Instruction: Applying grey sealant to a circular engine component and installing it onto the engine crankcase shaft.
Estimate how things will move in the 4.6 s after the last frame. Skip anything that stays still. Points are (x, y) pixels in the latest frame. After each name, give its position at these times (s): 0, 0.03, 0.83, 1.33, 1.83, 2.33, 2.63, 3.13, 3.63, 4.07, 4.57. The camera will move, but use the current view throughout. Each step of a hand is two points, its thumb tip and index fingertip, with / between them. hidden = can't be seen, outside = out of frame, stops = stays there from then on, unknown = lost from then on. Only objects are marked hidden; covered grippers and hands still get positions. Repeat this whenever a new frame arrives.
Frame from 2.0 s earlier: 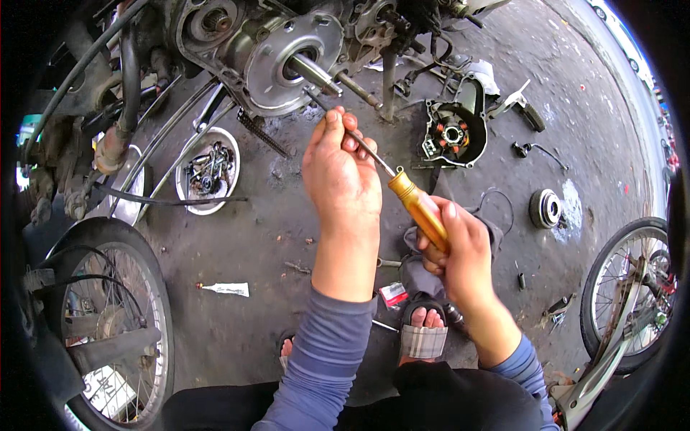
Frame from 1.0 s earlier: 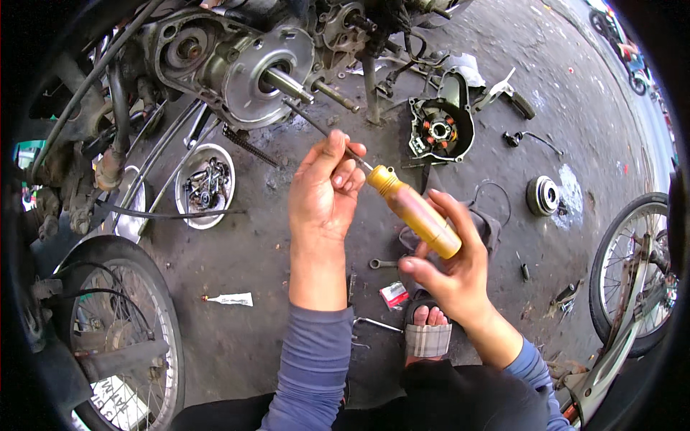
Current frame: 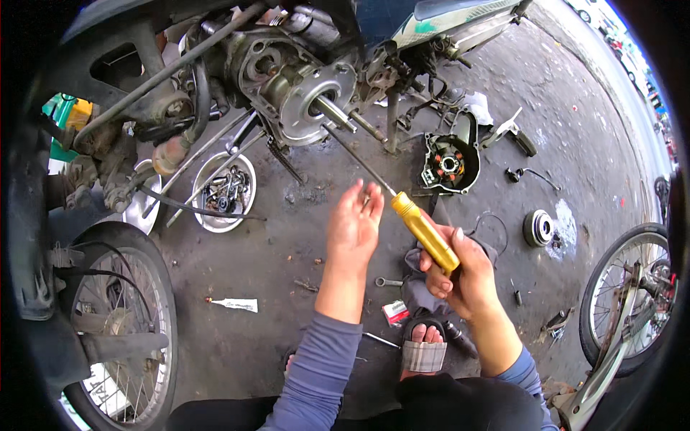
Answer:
yellow-handled screwdriver: (400, 201) (400, 205) (431, 276) (442, 225) (435, 170) (435, 174) (432, 173) (432, 155) (446, 148) (457, 144) (444, 158)
grey cloth rag: (423, 286) (423, 286) (423, 286) (423, 286) (423, 286) (423, 286) (423, 286) (423, 286) (460, 284) (444, 283) (433, 311)
left hand: (359, 177)/(367, 174) (357, 188)/(363, 183) (328, 198)/(347, 201) (318, 118)/(341, 116) (324, 97)/(344, 83) (386, 122)/(403, 123) (390, 125)/(406, 127) (382, 123)/(400, 133) (425, 276)/(429, 277) (441, 345)/(451, 329) (423, 284)/(446, 287)
right hand: (461, 232)/(430, 228) (458, 239)/(430, 231) (449, 308)/(458, 283) (466, 272)/(472, 237) (469, 232)/(468, 188) (483, 259)/(501, 223) (503, 269)/(506, 218) (524, 225)/(496, 203) (505, 208)/(511, 176) (511, 198)/(523, 170) (503, 208)/(506, 181)

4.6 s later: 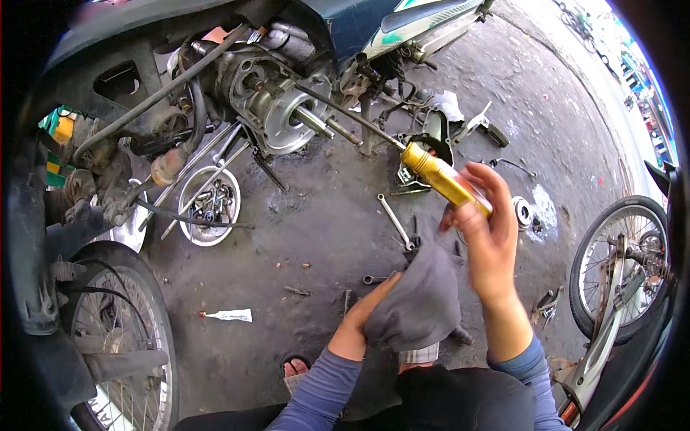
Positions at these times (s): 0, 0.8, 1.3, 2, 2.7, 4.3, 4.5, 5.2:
yellow-handled screwdriver: (412, 154) (399, 295) (433, 277) (485, 273) (513, 267) (377, 197) stops
grey cloth rag: (418, 300) (383, 266) (412, 273) (433, 285) (390, 277) (399, 281) stops
left hand: (406, 277)/(429, 278) (390, 279)/(390, 274) (412, 290)/(419, 280) (460, 308)/(465, 285) (445, 268)/(458, 241) (353, 172)/(365, 171) (354, 166)/(367, 167) (342, 134)/(356, 137)
right hand: (471, 193)/(472, 169) (418, 315)/(427, 300) (439, 313)/(440, 288) (524, 222)/(512, 241) (556, 201)/(539, 226) (429, 223)/(413, 216) (431, 225)/(410, 217) (406, 239)/(414, 209)

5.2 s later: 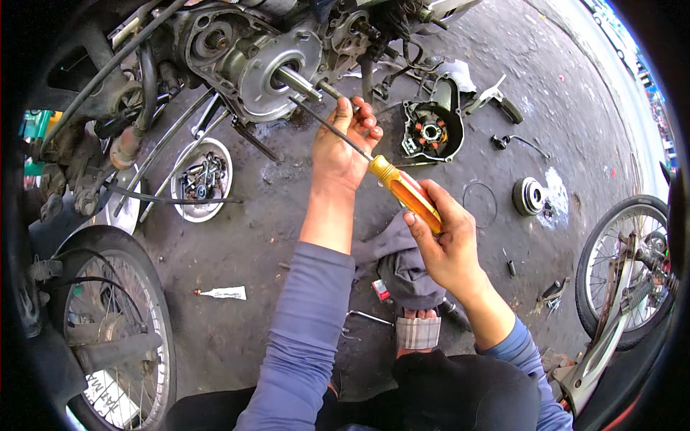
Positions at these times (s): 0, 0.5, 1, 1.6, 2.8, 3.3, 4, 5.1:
yellow-handled screwdriver: (378, 166) (378, 167) (375, 175) (374, 175) (402, 206) (403, 139) (406, 130) (391, 173)
left hand: (339, 99)/(356, 103) (339, 97)/(358, 102) (341, 105)/(359, 110) (340, 104)/(358, 108) (340, 140)/(360, 144) (334, 64)/(329, 56) (317, 59)/(333, 42) (329, 119)/(340, 112)
right hand: (409, 218)/(420, 185) (407, 220)/(418, 186) (402, 226)/(413, 193) (405, 224)/(414, 191) (420, 240)/(430, 207) (437, 200)/(445, 146) (475, 190)/(471, 165) (419, 220)/(426, 185)

